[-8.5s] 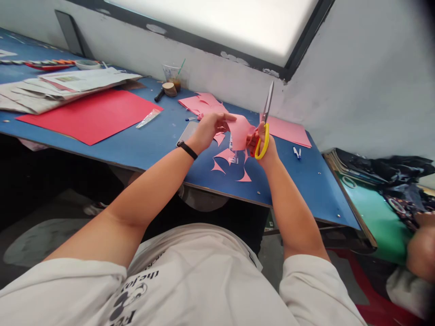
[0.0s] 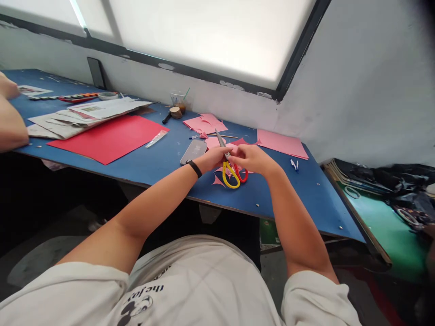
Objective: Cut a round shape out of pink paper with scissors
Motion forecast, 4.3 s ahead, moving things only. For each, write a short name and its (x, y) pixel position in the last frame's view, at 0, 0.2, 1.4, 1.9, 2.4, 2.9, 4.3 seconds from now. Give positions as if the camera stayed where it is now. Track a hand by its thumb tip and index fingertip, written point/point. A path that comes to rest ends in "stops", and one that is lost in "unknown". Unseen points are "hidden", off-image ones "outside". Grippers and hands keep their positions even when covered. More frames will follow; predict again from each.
scissors with yellow and red handles: (227, 158) (226, 159) (238, 149) (236, 149) (234, 150) (231, 152) (231, 153)
partly cut pink paper piece: (221, 145) (220, 146) (215, 122) (210, 119) (216, 125) (213, 125) (212, 123)
left hand: (235, 146)/(235, 149) (235, 147)/(235, 151) (214, 125)/(212, 121) (210, 123)/(208, 122) (215, 132)/(214, 121) (212, 128)/(213, 123) (213, 127)/(209, 120)
right hand: (228, 160)/(232, 164) (238, 150)/(249, 157) (224, 153)/(234, 158) unknown

